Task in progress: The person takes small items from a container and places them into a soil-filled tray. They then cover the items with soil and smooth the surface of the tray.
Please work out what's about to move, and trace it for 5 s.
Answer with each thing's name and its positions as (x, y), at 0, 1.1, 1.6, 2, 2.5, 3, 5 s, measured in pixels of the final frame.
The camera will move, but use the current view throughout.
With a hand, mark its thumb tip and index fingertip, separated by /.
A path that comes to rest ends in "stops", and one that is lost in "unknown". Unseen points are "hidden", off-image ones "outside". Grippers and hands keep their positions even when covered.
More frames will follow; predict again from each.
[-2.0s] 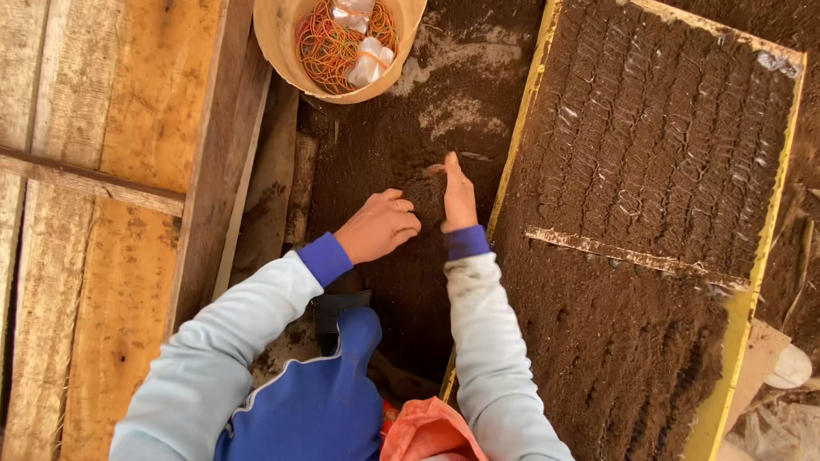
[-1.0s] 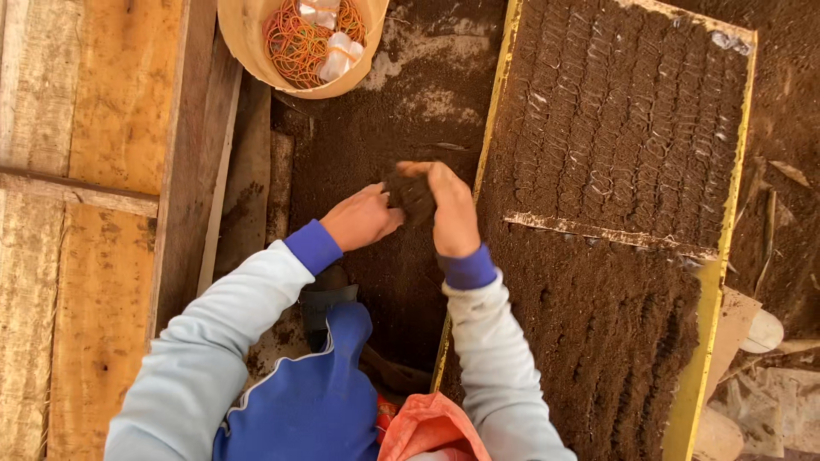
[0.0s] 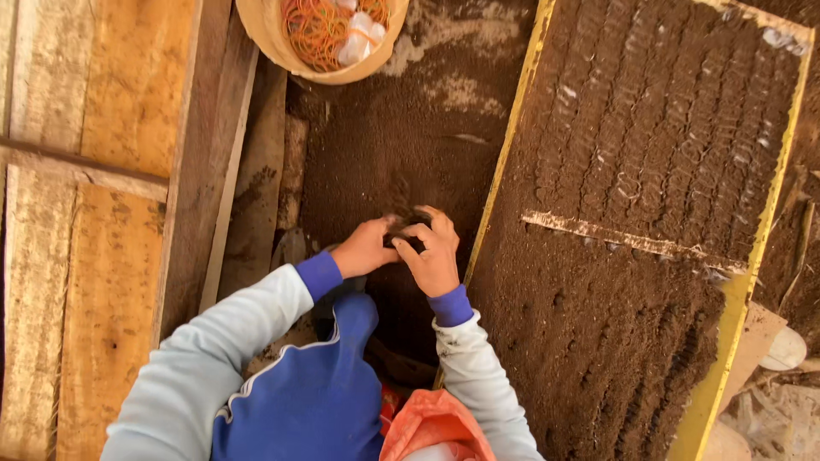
small clear plastic seedling bag: (402, 236) (401, 224) (430, 232) (767, 286) (789, 297) (781, 298) hidden
left hand: (411, 250)/(409, 234) (411, 236)/(413, 225) (426, 236)/(447, 177) (413, 240)/(425, 203) (720, 283)/(722, 277) (727, 322)/(712, 290) (507, 120)/(497, 113)
right hand: (397, 239)/(402, 238) (432, 188)/(453, 181) (421, 242)/(428, 219) (771, 295)/(783, 283) (801, 315)/(813, 298) (782, 310)/(796, 295) unknown

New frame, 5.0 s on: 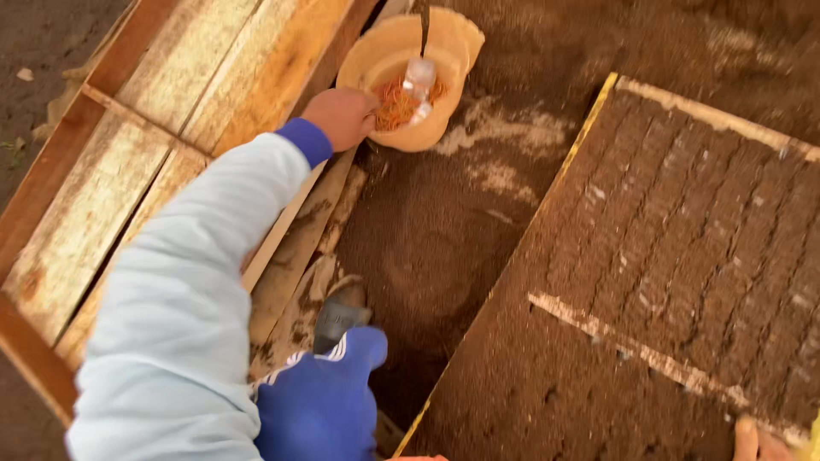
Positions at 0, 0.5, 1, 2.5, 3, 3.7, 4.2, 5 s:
small clear plastic seedling bag: hidden hidden hidden hidden (254, 52) (347, 206) (340, 223) (341, 215)
left hand: (367, 112)/(365, 109) (464, 143)/(467, 134) (318, 111)/(312, 104) (289, 92)/(298, 73) (250, 59)/(249, 66) (341, 196)/(339, 202) (338, 217)/(338, 211) (336, 217)/(338, 210)

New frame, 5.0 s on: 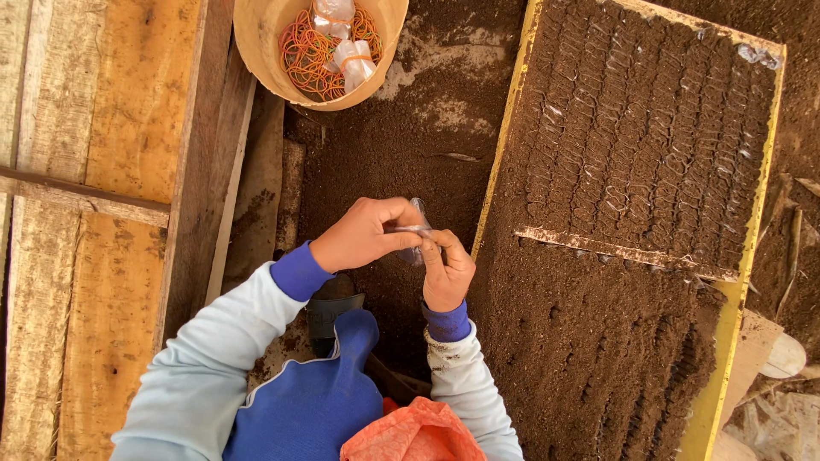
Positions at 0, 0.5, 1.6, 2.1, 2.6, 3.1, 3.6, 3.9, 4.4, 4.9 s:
small clear plastic seedling bag: (415, 233) (422, 229) (405, 235) (408, 229) (414, 217) (410, 216) (399, 231) (392, 240) (397, 232) (397, 235)
left hand: (418, 237)/(418, 229) (417, 237)/(416, 240) (391, 220)/(400, 222) (403, 225)/(408, 230) (411, 214)/(412, 221) (412, 215)/(411, 211) (409, 214)/(407, 216) (400, 262)/(402, 239) (400, 243)/(395, 233) (402, 245)/(398, 223)
right hand: (429, 236)/(426, 238) (432, 234)/(427, 234) (418, 164)/(418, 171) (408, 149)/(407, 156) (412, 148)/(418, 157) (411, 150)/(416, 150) (428, 186)/(417, 171) (416, 239)/(424, 198) (406, 194)/(407, 192) (403, 193)/(406, 191)

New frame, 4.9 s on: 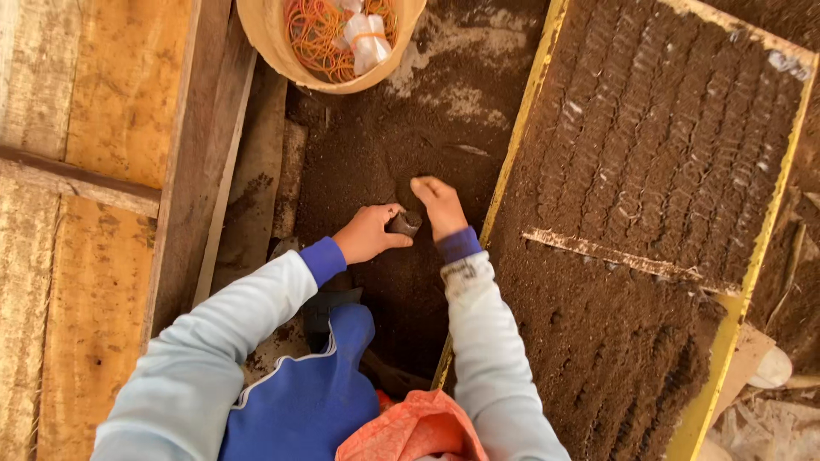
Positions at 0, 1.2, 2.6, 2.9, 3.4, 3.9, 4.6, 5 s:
small clear plastic seedling bag: (405, 224) (722, 290) hidden hidden hidden hidden hidden hidden
left hand: (409, 236)/(406, 211) (440, 245)/(442, 196) (726, 311)/(727, 316) (717, 329)/(705, 326) (709, 359)/(695, 364) (702, 395)/(686, 387) outside outside
right hand: (413, 180)/(415, 177) (736, 308)/(734, 286) (713, 336)/(727, 328) (729, 443)/(717, 425) (681, 406)/(685, 380) (701, 433)/(688, 400) outside outside

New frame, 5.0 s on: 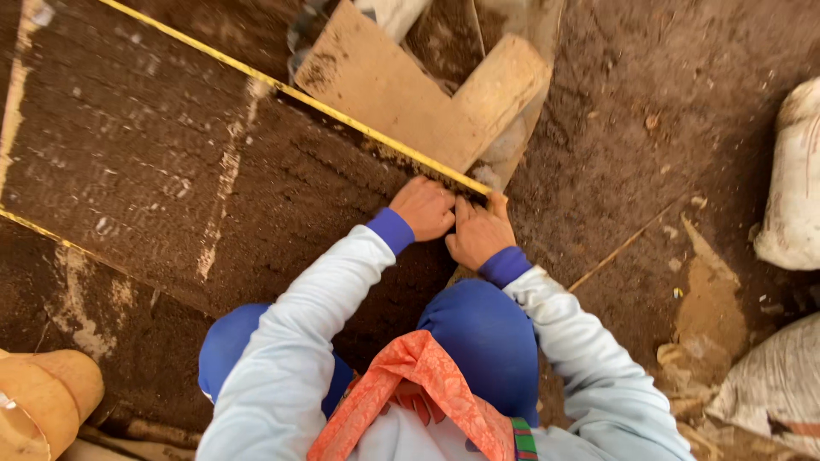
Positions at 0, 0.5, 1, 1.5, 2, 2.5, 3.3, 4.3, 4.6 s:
rubber-banded bundle of plastic bags: hidden hidden hidden hidden (11, 429) (11, 429) (40, 420) outside outside
left hand: (450, 209)/(439, 212) (408, 184)/(398, 188) (292, 108)/(292, 121) (281, 119)/(285, 124) (237, 409)/(242, 401) (167, 428)/(169, 405) (99, 459)/(90, 448) outside outside
right hand: (456, 232)/(460, 198) (424, 211)/(429, 182) (307, 133)/(304, 103) (280, 144)/(284, 124) (227, 169)/(229, 140) (2, 417)/outside (35, 407)/(42, 403) outside outside

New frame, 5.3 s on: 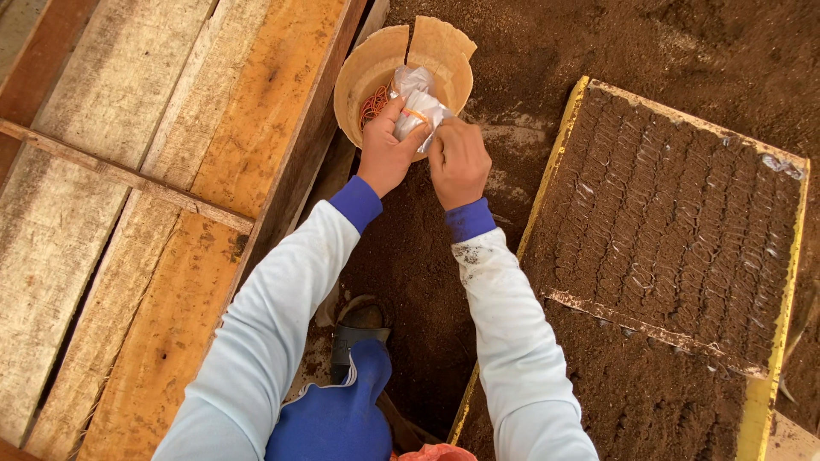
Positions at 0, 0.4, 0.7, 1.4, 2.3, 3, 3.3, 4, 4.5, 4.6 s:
rubber-banded bundle of plastic bags: (418, 118) (414, 121) (419, 116) (390, 127) stops
small clear plastic seedling bag: hidden hidden (443, 119) (473, 210) outside outside outside outside (614, 459) (575, 400)
left hand: (428, 125)/(416, 98) (425, 129)/(409, 97) (427, 126)/(415, 97) (474, 209)/(473, 215) outside outside outside outside (599, 457)/(589, 449) (553, 397)/(545, 392)
right hand: (441, 129)/(437, 128) (437, 128)/(437, 114) (451, 122)/(448, 119) (491, 215)/(494, 212) outside outside outside outside (589, 450)/(582, 437) (546, 405)/(545, 403)

